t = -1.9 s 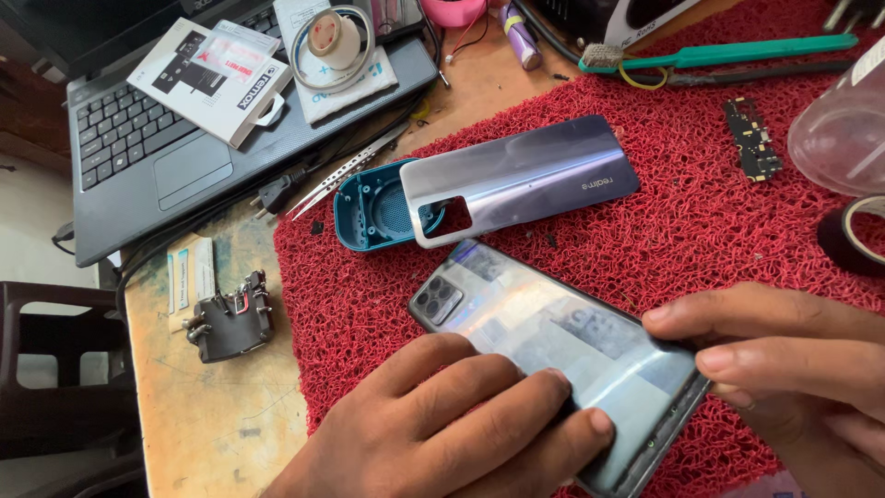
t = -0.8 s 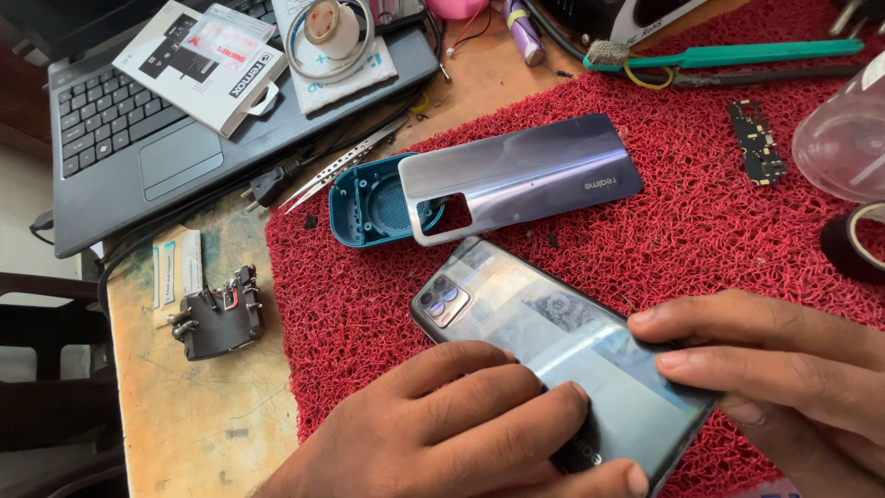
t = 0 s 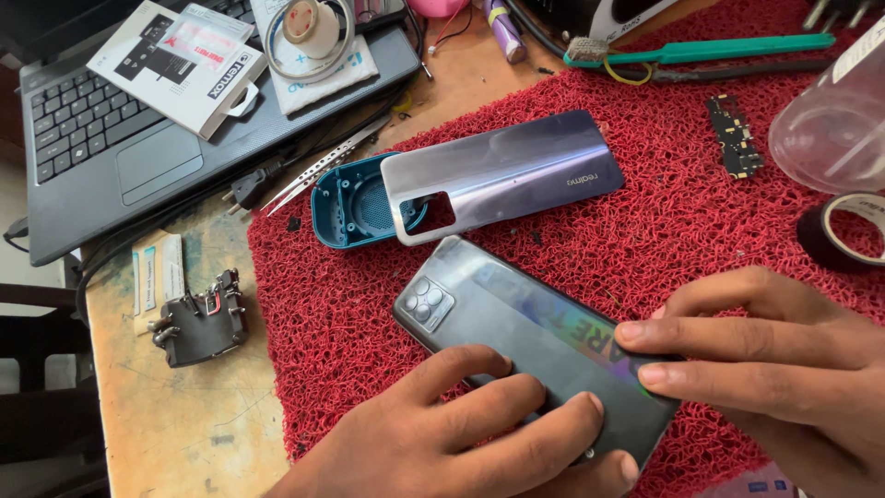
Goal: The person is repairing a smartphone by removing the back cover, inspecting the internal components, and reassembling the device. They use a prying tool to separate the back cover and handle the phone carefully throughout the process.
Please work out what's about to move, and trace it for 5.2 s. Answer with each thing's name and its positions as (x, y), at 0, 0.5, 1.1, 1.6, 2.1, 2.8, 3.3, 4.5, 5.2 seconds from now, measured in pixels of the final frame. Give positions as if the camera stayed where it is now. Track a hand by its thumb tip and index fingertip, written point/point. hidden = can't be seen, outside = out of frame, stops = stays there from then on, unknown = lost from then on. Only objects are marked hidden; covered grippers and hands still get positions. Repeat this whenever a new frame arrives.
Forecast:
black phone back cover: (536, 350) (523, 328) (542, 361) (528, 365) (534, 369) (517, 378) (506, 379) (508, 394) (502, 397)
black smartphone body: (536, 356) (523, 337) (540, 367) (527, 373) (534, 377) (518, 387) (506, 388) (508, 402) (502, 405)
left hand: (561, 474)/(630, 461) (552, 452)/(585, 407) (484, 410)/(496, 290) (463, 411)/(482, 308) (446, 425)/(468, 338) (453, 429)/(469, 343) (450, 441)/(467, 346) (395, 424)/(432, 329) (397, 430)/(434, 282)
right hand: (686, 398)/(651, 365) (645, 462)/(634, 361) (612, 456)/(623, 362) (622, 443)/(623, 375) (635, 424)/(644, 382) (563, 429)/(570, 395) (518, 437)/(483, 372) (516, 463)/(477, 367) (495, 444)/(474, 379)

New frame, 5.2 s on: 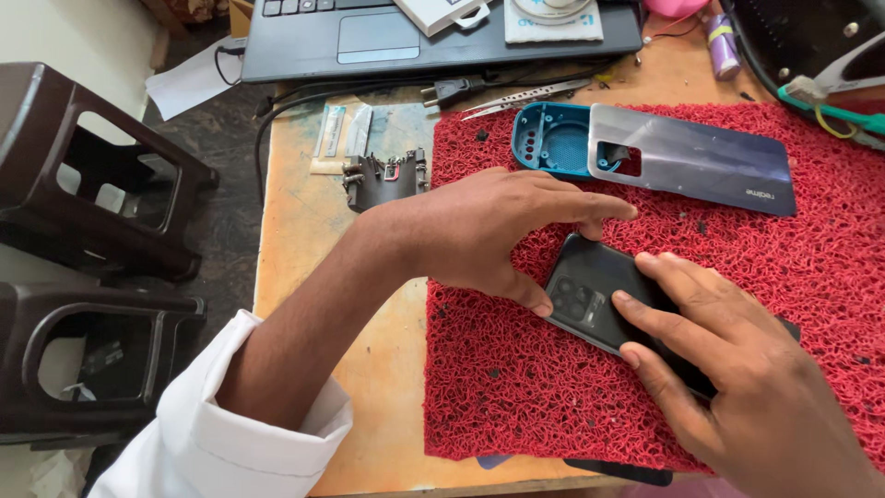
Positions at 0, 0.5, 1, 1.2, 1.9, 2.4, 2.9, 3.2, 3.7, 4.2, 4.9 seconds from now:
black phone back cover: (655, 315) (645, 317) (644, 319) (641, 317) (645, 325) (648, 316) (655, 297) (680, 284) (699, 280) (696, 267) (733, 279)
black smartphone body: (653, 322) (643, 324) (642, 326) (638, 324) (642, 333) (645, 323) (651, 307) (680, 288) (698, 285) (695, 274) (732, 283)
left hand: (535, 320)/(633, 201) (533, 317)/(573, 261) (535, 318)/(567, 262) (535, 319)/(561, 263) (536, 317)/(571, 263) (529, 321)/(570, 261) (561, 291)/(579, 252) (593, 261)/(624, 236) (607, 245)/(627, 231) (617, 231)/(646, 222) (612, 231)/(640, 226)
right hand: (627, 356)/(625, 298) (625, 356)/(633, 305) (614, 349)/(639, 310) (602, 347)/(637, 304) (624, 379)/(618, 304) (625, 375)/(617, 304) (674, 345)/(645, 273) (693, 314)/(650, 250) (692, 305)/(662, 244) (722, 288)/(687, 244) (818, 337)/(751, 275)

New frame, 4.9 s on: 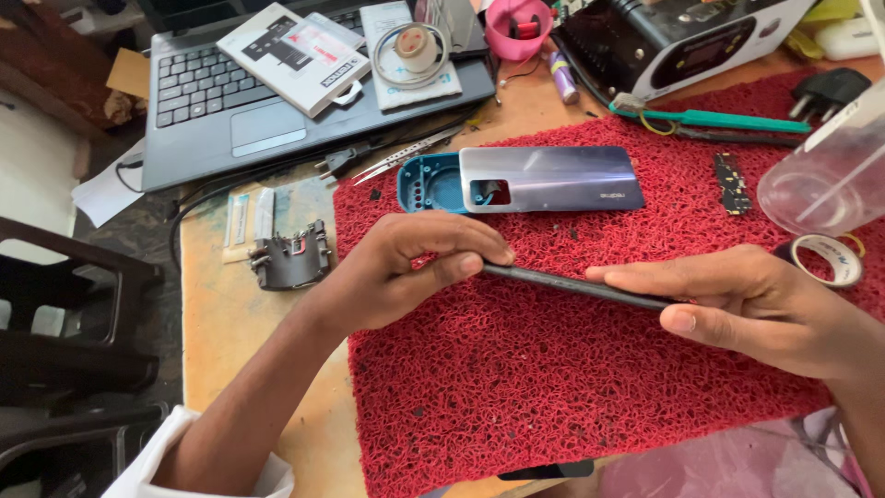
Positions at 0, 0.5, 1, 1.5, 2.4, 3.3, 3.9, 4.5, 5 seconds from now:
black phone back cover: (588, 285) (593, 288) (578, 258) (579, 238) (595, 245) (590, 244) (588, 269) (587, 288) (586, 293)
black smartphone body: (588, 289) (593, 292) (577, 271) (578, 263) (591, 271) (586, 270) (587, 284) (587, 293) (587, 298)
left hand: (479, 266)/(502, 257) (480, 271)/(500, 260) (476, 234)/(503, 238) (469, 217)/(507, 223) (475, 251)/(510, 228) (474, 251)/(508, 225) (466, 273)/(502, 248) (463, 288)/(503, 266) (461, 297)/(499, 271)
right hand: (666, 320)/(612, 275) (692, 324)/(632, 289) (688, 272)/(630, 264) (702, 245)/(638, 242) (708, 251)/(650, 253) (715, 249)/(654, 247) (715, 276)/(652, 269) (709, 299)/(648, 287) (708, 298)/(645, 289)

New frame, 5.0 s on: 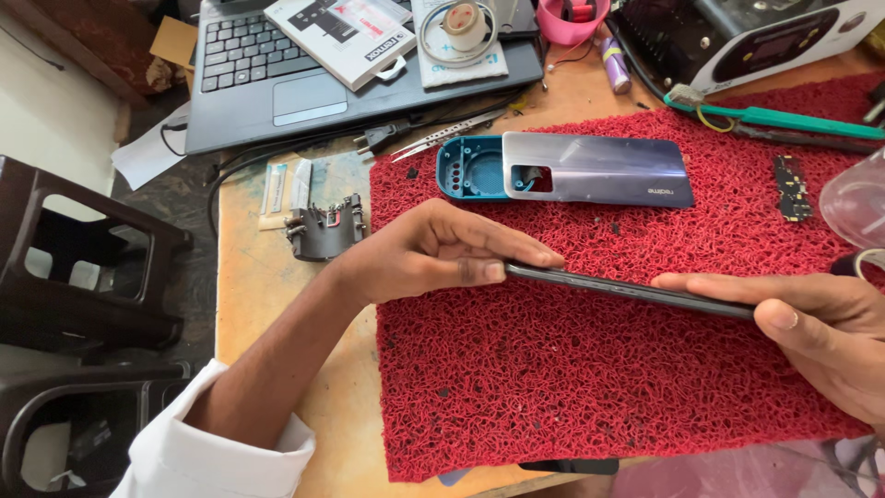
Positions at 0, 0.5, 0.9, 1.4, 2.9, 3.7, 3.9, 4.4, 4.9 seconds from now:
left hand: (500, 280)/(542, 256) (497, 289)/(539, 262) (500, 294)/(545, 273) (520, 303)/(566, 275) (530, 282)/(578, 277) (530, 271)/(573, 267) (530, 273)/(575, 269) (531, 284)/(577, 273) (531, 288)/(576, 277)
right hand: (762, 302)/(691, 288) (767, 308)/(693, 296) (761, 322)/(691, 300) unknown

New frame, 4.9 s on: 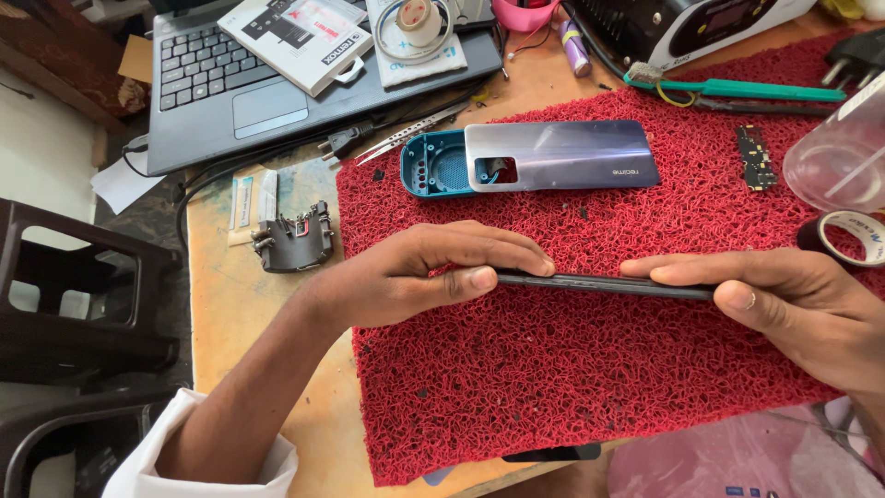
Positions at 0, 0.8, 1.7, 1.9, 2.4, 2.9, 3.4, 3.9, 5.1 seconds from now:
black phone back cover: (603, 281) (589, 297) (581, 319) (582, 321) (587, 324) (586, 324) (584, 322) (580, 326) (571, 330)
black smartphone body: (603, 286) (589, 308) (581, 326) (582, 328) (587, 329) (586, 330) (585, 329) (581, 332) (576, 336)
left hand: (496, 283)/(542, 268) (489, 326)/(534, 297) (523, 370)/(539, 312) (529, 377)/(551, 307) (528, 376)/(551, 297) (531, 379)/(552, 297) (531, 380)/(552, 295) (469, 350)/(518, 263) (462, 351)/(504, 270)
right hand: (723, 290)/(657, 281) (710, 349)/(656, 316) (672, 412)/(624, 363) (667, 408)/(626, 360) (682, 402)/(654, 327) (668, 407)/(641, 345) (639, 390)/(642, 351) (629, 386)/(615, 322) (592, 388)/(606, 318)

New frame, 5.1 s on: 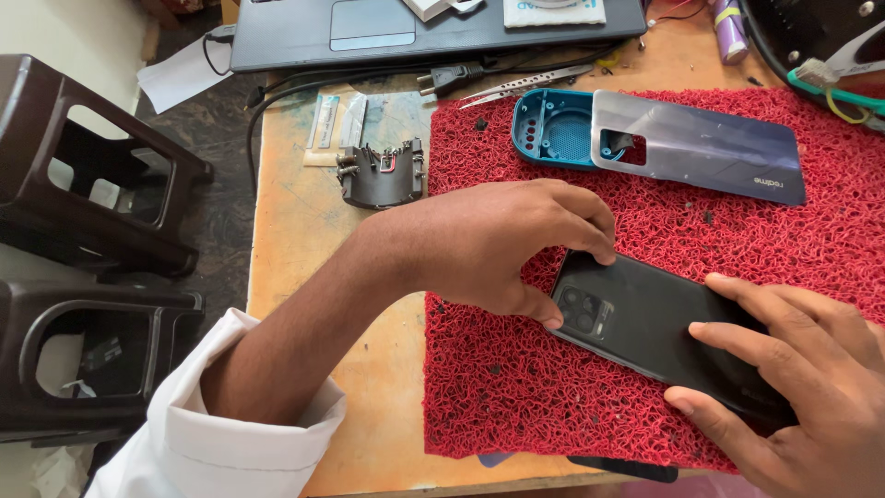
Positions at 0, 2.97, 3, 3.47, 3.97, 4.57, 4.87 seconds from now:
black phone back cover: (671, 332) (781, 379) (777, 378) (772, 357) outside outside outside
black smartphone body: (668, 339) (630, 314) (629, 314) (630, 305) (693, 319) stops
left hand: (545, 329)/(610, 253) (681, 408)/(727, 244) (680, 405)/(730, 241) (656, 381)/(741, 216) (616, 180)/(630, 130) (626, 208)/(612, 207) (619, 216)/(607, 218)
right hand: (670, 397)/(705, 327) (876, 402)/(841, 362) (876, 398)/(838, 361) (874, 407)/(837, 381) outside outside outside

